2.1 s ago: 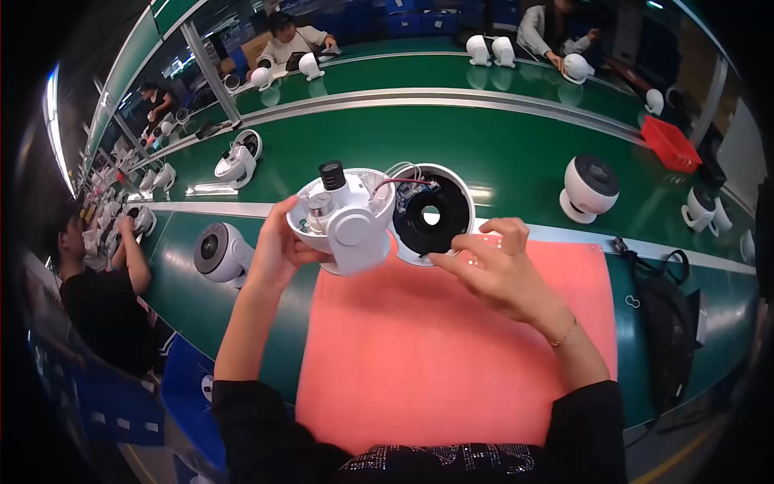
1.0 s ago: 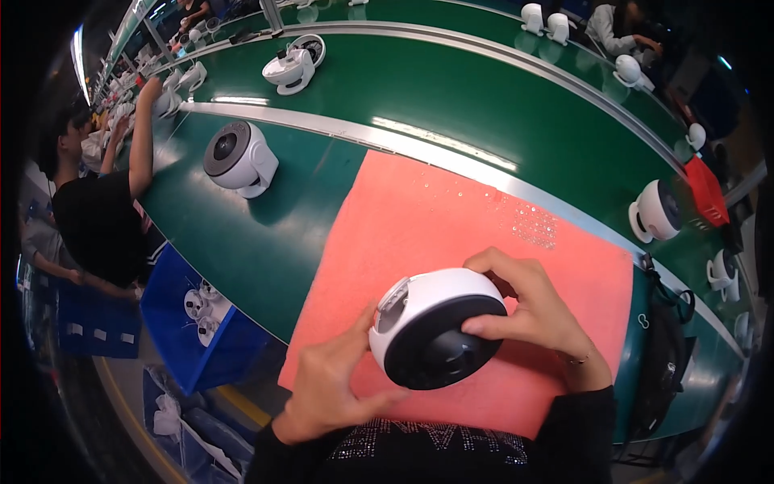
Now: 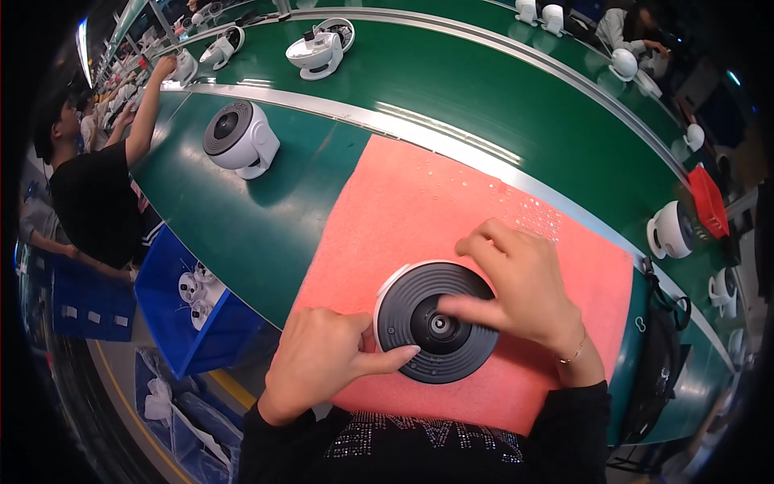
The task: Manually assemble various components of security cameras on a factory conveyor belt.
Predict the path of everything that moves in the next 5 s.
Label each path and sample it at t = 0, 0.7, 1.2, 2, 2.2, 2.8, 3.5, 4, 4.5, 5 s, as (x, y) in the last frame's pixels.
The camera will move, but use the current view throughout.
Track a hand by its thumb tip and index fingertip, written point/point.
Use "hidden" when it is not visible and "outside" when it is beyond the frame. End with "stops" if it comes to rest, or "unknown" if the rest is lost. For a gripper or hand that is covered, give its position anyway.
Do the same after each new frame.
white dome camera with black face: (437, 322) (413, 298) (538, 202) (548, 77) (545, 102) (600, 117) stops
white dome camera with black face: (319, 50) (319, 50) (319, 50) (319, 50) (319, 50) (375, 50) (389, 85) (387, 157) (343, 185) (330, 202)
left hand: (411, 355)/(360, 347) (400, 332)/(391, 284) (450, 292)/(441, 164) (428, 92)/(459, 100) (438, 111)/(444, 105) (359, 58)/(363, 62) (326, 58)/(341, 75) (376, 130)/(388, 140) (351, 158)/(363, 174) (343, 256)/(315, 247)
right hand: (440, 298)/(473, 264) (432, 282)/(431, 251) (478, 276)/(521, 174) (489, 146)/(527, 100) (565, 123)/(538, 126) (504, 143)/(510, 137) (473, 162)/(450, 122) (458, 178)/(469, 143) (395, 211)/(422, 196) (382, 189)/(423, 214)

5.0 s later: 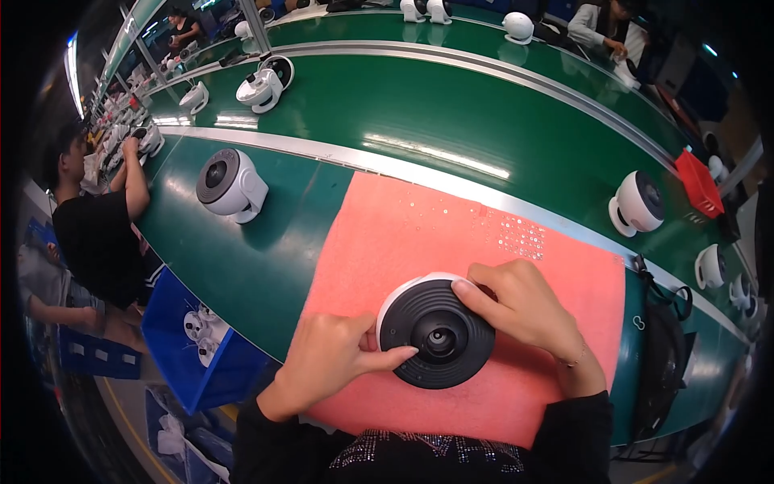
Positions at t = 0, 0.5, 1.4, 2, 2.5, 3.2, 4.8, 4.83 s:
white dome camera with black face: (437, 330) (402, 328) (347, 294) (296, 190) (303, 181) (261, 182) (382, 95) (386, 96)
left hand: (406, 354)/(369, 344) (388, 344)/(346, 340) (372, 342)/(355, 260) (295, 278)/(306, 191) (249, 211)/(304, 164) (270, 236)/(291, 172) (257, 110)/(263, 118) (260, 102)/(265, 110)
right hand: (455, 289)/(485, 303) (430, 284)/(465, 289) (381, 328)/(408, 248) (371, 308)/(412, 159) (335, 289)/(395, 161) (317, 248)/(346, 154) (470, 125)/(492, 157) (471, 125)/(491, 157)

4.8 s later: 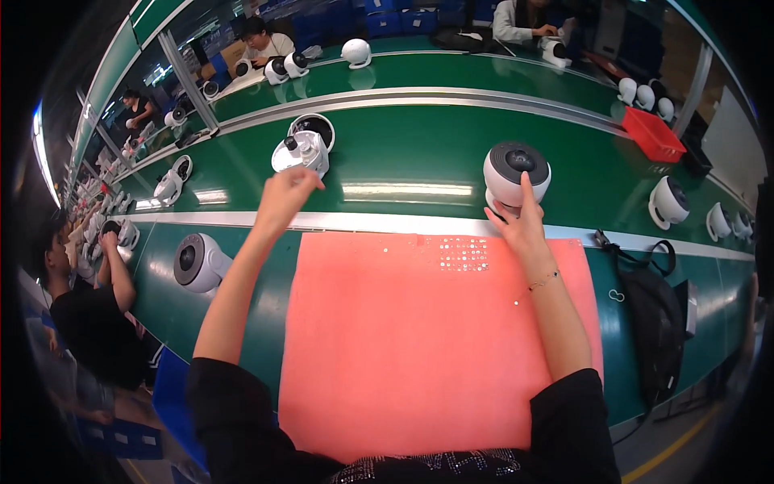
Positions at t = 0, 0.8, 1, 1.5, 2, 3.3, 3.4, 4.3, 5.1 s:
white dome camera with black face: (518, 177) (539, 167) stops
white dome camera with black face: (302, 148) (316, 149) (321, 155) (329, 193) (350, 318) (310, 357) (300, 355) (233, 305) (211, 183)
left hand: (314, 181)/(314, 188) (299, 162)/(300, 163) (287, 160)/(294, 168) (260, 167)/(279, 184) (366, 288)/(377, 291) (314, 384)/(280, 378) (311, 382)/(276, 376) (292, 375)/(264, 284) (210, 215)/(258, 183)
right hand: (521, 174)/(527, 194) (553, 172)/(582, 172) (511, 179)/(528, 142) (435, 230)/(407, 218) (390, 299)/(379, 269) (346, 337)/(378, 326) (337, 368)/(337, 327) (285, 357)/(301, 270) (264, 269)/(294, 155)

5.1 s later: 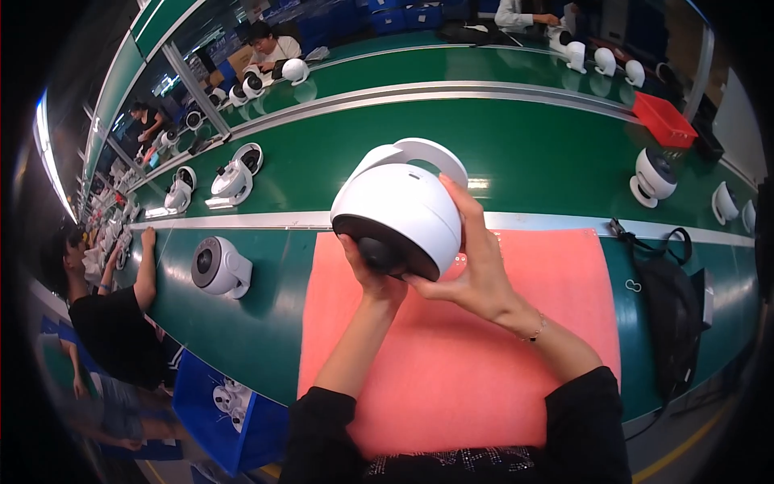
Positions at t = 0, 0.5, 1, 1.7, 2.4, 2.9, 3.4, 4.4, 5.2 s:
white dome camera with black face: (398, 212) (460, 218) (531, 193) (650, 191) stops
white dome camera with black face: (236, 177) (236, 177) (236, 177) (236, 177) (236, 177) (236, 177) (236, 177) (338, 198) (372, 297)
left hand: (329, 233)/(363, 194) (330, 237)/(360, 192) (430, 203)/(451, 202) (439, 228)/(439, 258) (465, 286)/(474, 263) (474, 299)/(497, 292) (312, 172)/(309, 173) (254, 207)/(279, 202) (302, 249)/(318, 250)
right hand: (409, 285)/(445, 177) (417, 282)/(442, 180) (513, 186)/(495, 183) (449, 261)/(449, 225) (457, 306)/(449, 296) (445, 305)/(450, 297) (418, 314)/(402, 283) (459, 240)/(465, 203) (465, 301)/(463, 276)

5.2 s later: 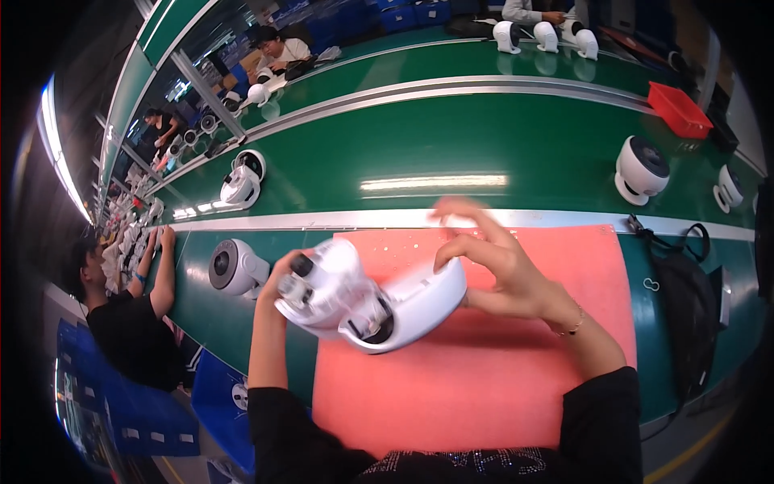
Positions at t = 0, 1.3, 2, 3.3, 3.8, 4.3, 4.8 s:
white dome camera with black face: (363, 296) (356, 369) (330, 363) (312, 362) (270, 338) (173, 264) (225, 205)
left hand: (306, 253)/(322, 255) (341, 414)/(349, 393) (352, 404)/(320, 387) (332, 401)/(302, 386) (333, 401)/(323, 329) (325, 327)/(323, 246) (294, 236)/(337, 204)
right hand: (446, 300)/(440, 274) (407, 368)/(410, 344) (387, 348)/(433, 351) (352, 413)/(307, 368) (338, 382)/(348, 310) (355, 314)/(383, 205) (358, 290)/(400, 168)

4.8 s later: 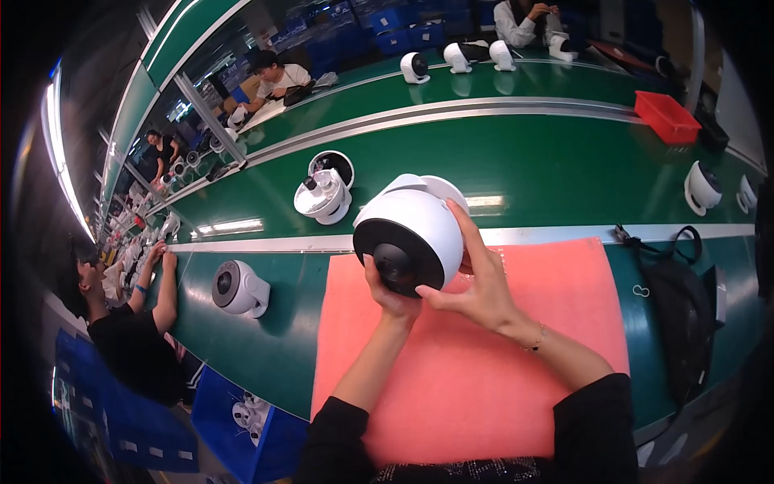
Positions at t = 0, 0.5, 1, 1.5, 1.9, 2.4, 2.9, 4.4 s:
white dome camera with black face: (409, 236) (443, 195) (473, 175) stops
white dome camera with black face: (324, 189) (324, 189) (330, 180) (370, 192) (367, 210) (401, 359) (401, 339) (407, 345)
left hand: (356, 255)/(385, 226) (393, 214)/(385, 206) (316, 198)/(311, 200) (317, 182)/(332, 190) (303, 190)/(328, 197) (456, 325)/(472, 322) (367, 354)/(370, 353) (412, 380)/(385, 371)
right hand: (422, 294)/(451, 199) (487, 188)/(481, 200) (442, 233)/(435, 232) (438, 264)/(415, 230) (474, 252)/(446, 238) (431, 363)/(422, 320) (428, 332)/(444, 304) (426, 322)/(456, 315)

